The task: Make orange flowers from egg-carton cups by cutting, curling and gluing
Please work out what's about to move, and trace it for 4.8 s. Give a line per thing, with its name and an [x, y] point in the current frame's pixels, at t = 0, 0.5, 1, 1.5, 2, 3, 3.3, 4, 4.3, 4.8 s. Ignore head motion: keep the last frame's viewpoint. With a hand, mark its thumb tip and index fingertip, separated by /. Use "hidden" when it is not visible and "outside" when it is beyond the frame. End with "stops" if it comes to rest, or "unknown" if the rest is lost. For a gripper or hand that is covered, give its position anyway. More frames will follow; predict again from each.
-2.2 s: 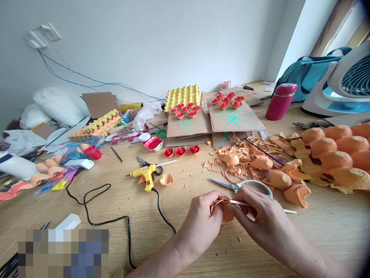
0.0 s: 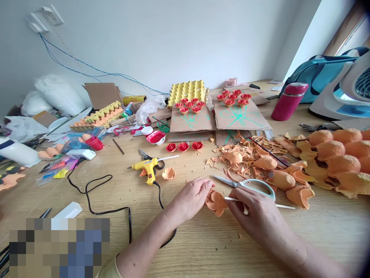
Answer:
thin white stick: [260, 203] [256, 200] [258, 201] [260, 199] [260, 200] [261, 201] [260, 201] [258, 204] [260, 206] [268, 200]
orange egg-carton flower cup: [215, 201] [213, 197] [215, 199] [204, 178] stops
orange egg-carton flower cup: [218, 207] [214, 203] [216, 204] [205, 182] stops
orange egg-carton flower cup: [169, 175] [169, 175] [169, 175] [169, 175] [175, 182] [193, 198] [208, 203] [218, 209] [221, 210] [208, 202]
orange egg-carton flower cup: [169, 173] [169, 173] [169, 173] [169, 173] [176, 179] [193, 195] [209, 200] [219, 207] [223, 209] [230, 200]
left hand: [211, 180]/[218, 190] [211, 178]/[215, 191] [222, 220]/[223, 191] [207, 187]/[208, 170] [194, 176]/[194, 163] [192, 204]/[195, 197] [205, 213]/[208, 205] [217, 218]/[221, 207] [223, 218]/[227, 203] [208, 213]/[213, 195]
right hand: [229, 197]/[236, 211] [225, 194]/[225, 200] [230, 196]/[228, 200] [229, 197]/[227, 196] [229, 196]/[227, 202] [230, 197]/[227, 202] [230, 198]/[228, 203] [227, 201]/[227, 207] [228, 201]/[231, 209] [237, 192]/[240, 202]

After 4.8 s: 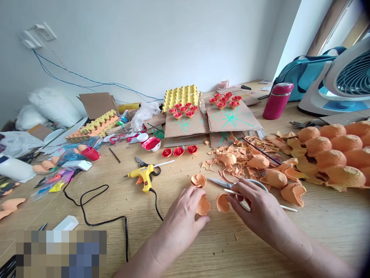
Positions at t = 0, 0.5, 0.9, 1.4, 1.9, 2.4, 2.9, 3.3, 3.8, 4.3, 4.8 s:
thin white stick: [261, 200] [259, 203] [258, 205] [271, 203] [263, 207] [264, 211] [265, 210] [264, 208] [262, 206] [262, 203] [268, 203]
orange egg-carton flower cup: [203, 206] [191, 203] [188, 200] stops
orange egg-carton flower cup: [223, 203] [223, 207] [222, 210] [219, 207] [218, 208] [217, 208] stops
left hand: [204, 217]/[208, 199] [193, 210]/[196, 193] [233, 223]/[230, 200] [226, 214]/[221, 201] [224, 214]/[218, 201] [219, 213]/[219, 200] [214, 206]/[218, 197] [217, 204]/[218, 198] [216, 204]/[217, 198] [216, 201]/[217, 201] [219, 204]/[220, 209]
right hand: [231, 194]/[235, 204] [227, 197]/[233, 206] [227, 201]/[231, 209] [229, 198]/[230, 207] [227, 205]/[221, 208] [227, 204]/[216, 206] [227, 205]/[217, 208] [228, 204]/[222, 212] [227, 204]/[219, 208] [225, 202]/[220, 207] [226, 204]/[224, 213]

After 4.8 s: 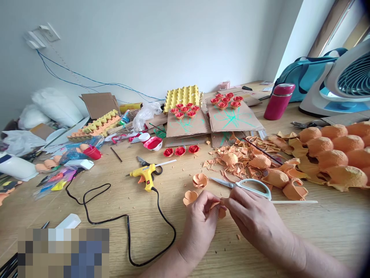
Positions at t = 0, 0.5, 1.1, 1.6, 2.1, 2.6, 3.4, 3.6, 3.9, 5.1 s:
thin white stick: [271, 202] [266, 202] [264, 202] [265, 201] [265, 201] [266, 202] [265, 200] [263, 199] [267, 201] [265, 205]
left hand: [221, 203]/[222, 208] [221, 203]/[223, 207] [221, 204]/[221, 209] [220, 204]/[220, 209] [223, 204]/[219, 210] [222, 205]/[218, 211] [221, 204]/[218, 210] [220, 204]/[216, 209] [220, 206]/[217, 212] [225, 212]/[221, 191]

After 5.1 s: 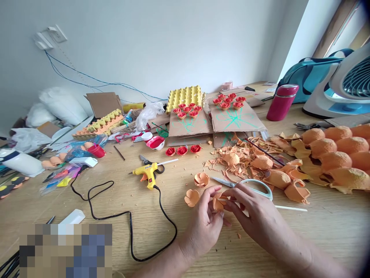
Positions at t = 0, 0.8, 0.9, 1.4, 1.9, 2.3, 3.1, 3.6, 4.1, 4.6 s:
left hand: [225, 211]/[222, 190] [222, 202]/[220, 202] [222, 202]/[220, 204] [222, 200]/[217, 204] [220, 199]/[216, 204] [221, 201]/[219, 205] stops
right hand: [229, 199]/[225, 204] [226, 201]/[224, 209] [227, 201]/[224, 211] [227, 202]/[223, 210] [227, 201]/[222, 206] [228, 201]/[225, 208] [225, 201]/[223, 206] [227, 203]/[225, 210] stops

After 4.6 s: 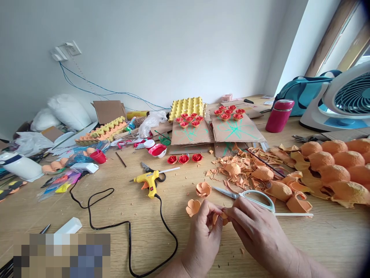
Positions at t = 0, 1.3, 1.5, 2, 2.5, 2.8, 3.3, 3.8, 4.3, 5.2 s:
orange egg-carton flower cup: [220, 219] [219, 218] [215, 211] [220, 208] [223, 214] [221, 216] [221, 219] stops
left hand: [222, 213]/[223, 219] [223, 213]/[224, 214] [223, 210]/[223, 205] [227, 217]/[223, 195] [229, 228]/[229, 204] [225, 218]/[228, 210] [222, 213]/[227, 214] [222, 213]/[226, 212] [223, 212]/[224, 214] [224, 213]/[225, 218]
right hand: [231, 214]/[228, 221] [230, 212]/[228, 220] [233, 209]/[232, 217] [236, 207]/[235, 215] [234, 210]/[230, 216] [232, 214]/[227, 220] [233, 216]/[227, 223] [231, 215]/[227, 222] [231, 213]/[227, 220] [233, 214]/[230, 223]

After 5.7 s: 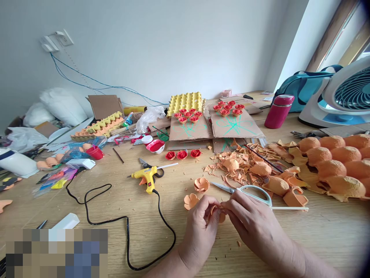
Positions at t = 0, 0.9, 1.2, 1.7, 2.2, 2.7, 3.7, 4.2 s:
thin white stick: [265, 208] [265, 207] [264, 207] [262, 207] [262, 207] [263, 207] [264, 207] [249, 200]
orange egg-carton flower cup: [218, 212] [218, 213] [219, 211] [218, 210] [218, 210] [218, 209] [215, 201] [208, 200]
left hand: [220, 209]/[222, 212] [218, 208]/[220, 210] [218, 208]/[220, 210] [218, 206]/[218, 209] [217, 205]/[217, 208] [218, 203]/[220, 203] [218, 208]/[222, 199] [209, 202]/[213, 197]
right hand: [228, 207]/[227, 216] [227, 210]/[226, 217] [227, 206]/[225, 213] [225, 206]/[223, 211] [226, 205]/[222, 210] [226, 203]/[224, 208] [227, 201]/[220, 205] [222, 198]/[215, 205]

